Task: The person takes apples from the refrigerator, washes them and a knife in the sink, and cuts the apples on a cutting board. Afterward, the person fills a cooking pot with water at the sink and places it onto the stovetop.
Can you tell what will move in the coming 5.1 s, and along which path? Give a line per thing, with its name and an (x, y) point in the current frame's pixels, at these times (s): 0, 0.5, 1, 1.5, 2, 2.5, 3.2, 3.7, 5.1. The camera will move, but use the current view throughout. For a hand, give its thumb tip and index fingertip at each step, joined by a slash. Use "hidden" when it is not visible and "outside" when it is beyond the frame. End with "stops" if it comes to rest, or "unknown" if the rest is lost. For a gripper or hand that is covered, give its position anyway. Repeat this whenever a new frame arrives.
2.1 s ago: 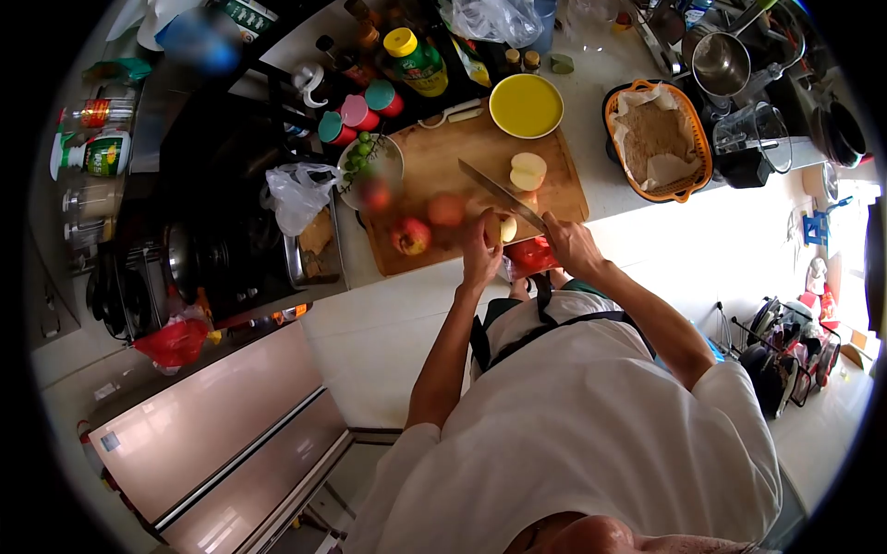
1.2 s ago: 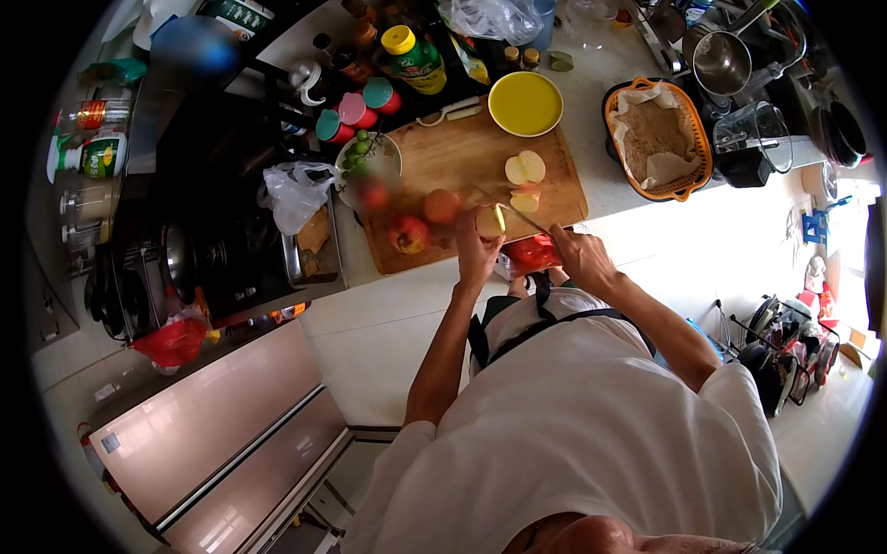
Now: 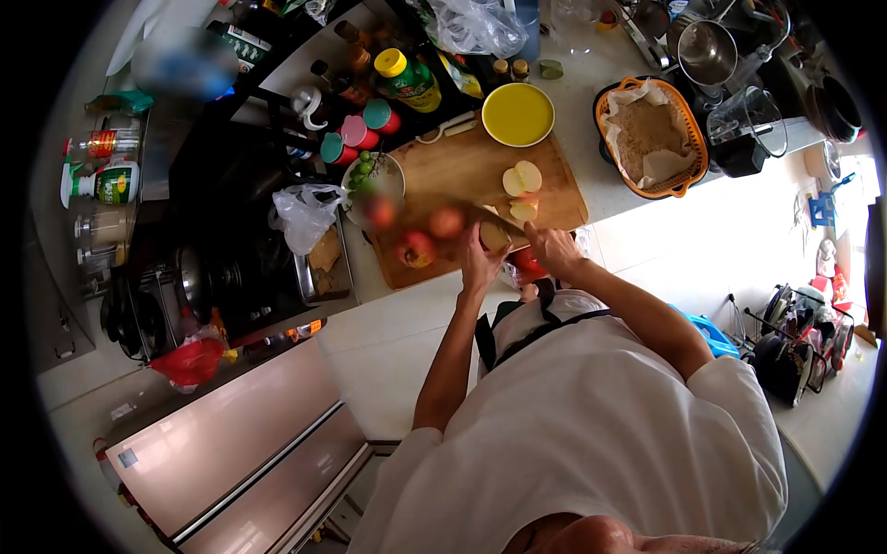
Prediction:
kitchen cleaver: (496, 222) (508, 230) (497, 225) (514, 236) (567, 269) (562, 267) (542, 190) (518, 183) (557, 204)
apple quarter: (493, 233) (501, 231) (500, 228) (484, 221) (484, 221) hidden hidden hidden (509, 193)
apple half: (523, 179) (523, 179) (523, 179) (523, 179) (523, 179) (525, 176) (511, 177) (508, 178) (514, 158)
left hand: (510, 242)/(485, 225) (515, 239)/(499, 230) (514, 234)/(499, 226) (482, 245)/(469, 230) (540, 272)/(545, 265) (525, 191)/(510, 160) (522, 191)/(511, 184) (521, 189)/(509, 185) (521, 201)/(489, 152)
right hand: (534, 242)/(532, 230) (548, 254)/(550, 243) (541, 249)/(539, 238) (583, 259)/(572, 241) (592, 273)/(580, 263) (612, 276)/(600, 264) (588, 231)/(584, 219) (565, 217)/(562, 206) (560, 234)/(562, 242)

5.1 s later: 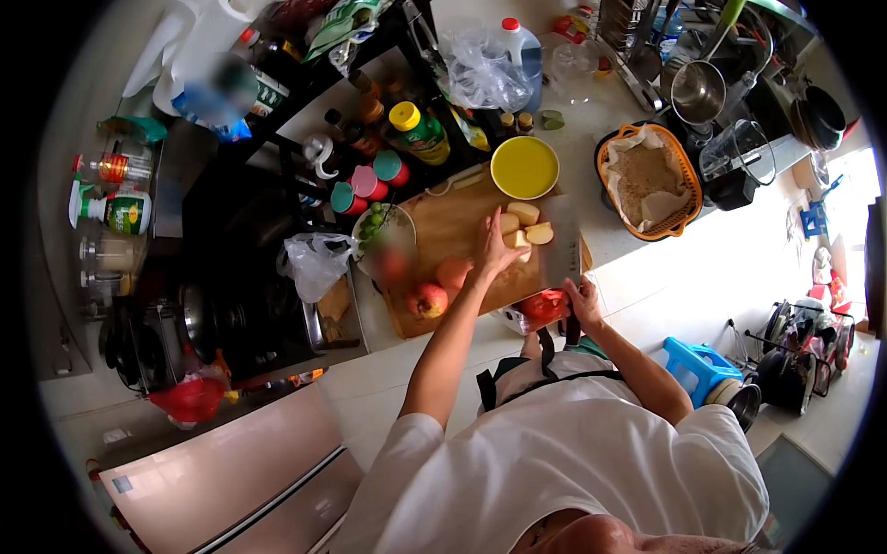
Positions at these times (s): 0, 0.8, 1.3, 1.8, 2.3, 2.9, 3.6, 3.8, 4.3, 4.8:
kitchen cleaver: (563, 252) (518, 277) (501, 270) (483, 253) (485, 264) (492, 278) (479, 272) (487, 270) (493, 310) (500, 300)
pale red apple: (453, 274) (475, 266) (472, 270) (472, 259) (476, 283) (472, 290) (477, 294) (478, 295) (482, 296) (484, 281)
left hand: (529, 251)/(497, 204) (477, 265)/(472, 261) (475, 265)/(472, 262) (472, 261)/(468, 260) (489, 289)/(473, 275) (488, 289)/(477, 282) (492, 297)/(469, 283) (493, 305)/(466, 285) (491, 302)/(483, 297) (490, 294)/(480, 282)
right hand: (567, 280)/(569, 288) (559, 315)/(553, 298) (548, 305)/(543, 290) (518, 280)/(519, 275) (531, 289)/(533, 283) (535, 301)/(540, 296) (523, 296)/(521, 285) (529, 290)/(530, 284) (552, 330)/(538, 310) (553, 322)/(538, 302)

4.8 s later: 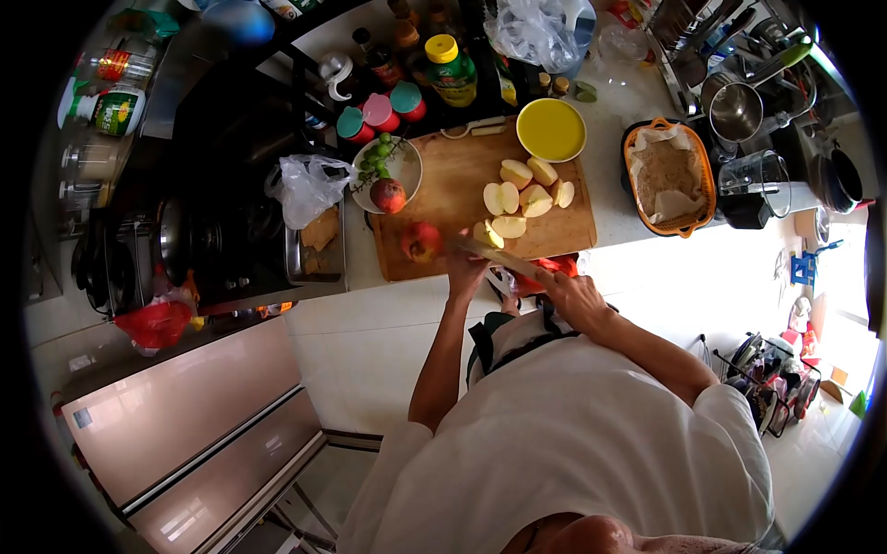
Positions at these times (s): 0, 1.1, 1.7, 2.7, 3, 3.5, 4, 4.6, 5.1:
kitchen cleaver: (502, 258) (497, 250) (498, 246) (582, 248) (562, 213) stops
pale red apple: (486, 235) (490, 244) (465, 217) stops
left hand: (490, 249)/(482, 236) (497, 253)/(492, 252) (471, 249)/(457, 235) (513, 273)/(508, 265) (537, 282)/(530, 274) (572, 312)/(570, 287) (647, 291)/(639, 282) (717, 294)/(715, 290) (723, 143)/(716, 141)
right hand: (553, 291)/(542, 267) (544, 290)/(546, 278) (549, 281)/(542, 259) (608, 280)/(604, 264) (588, 242)/(576, 222) (728, 289)/(725, 271) (793, 210)/(795, 194) (771, 91)/(764, 79) (754, 72)/(748, 63)

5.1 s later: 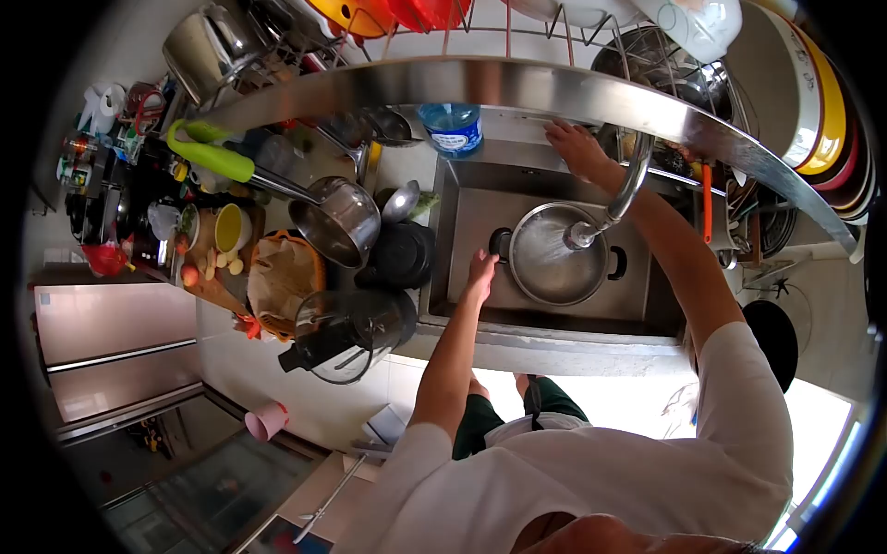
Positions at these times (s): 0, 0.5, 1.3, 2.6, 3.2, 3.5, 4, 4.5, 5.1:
steel pot with two black handles: (559, 253) (568, 259) (570, 267) (629, 286) (559, 384) (415, 415) (230, 402) (164, 358) (127, 284)
chrome faucet handle: (552, 126) (551, 127) hidden (576, 144) (576, 144) hidden hidden hidden hidden
left hand: (492, 255)/(485, 251) (515, 259)/(509, 262) (520, 277)/(518, 279) (562, 311)/(559, 304) (448, 428)/(456, 420) (337, 449)/(340, 442) (210, 432)/(213, 429) (156, 389)/(158, 387) (116, 299)/(118, 298)
right hand: (566, 151)/(551, 136) (566, 150)/(551, 136) (572, 167)/(563, 150) (698, 266)/(691, 271) (642, 372)/(635, 385) (469, 405)/(466, 406) (226, 370)/(230, 367) (154, 323)/(158, 323) (123, 268)/(126, 267)

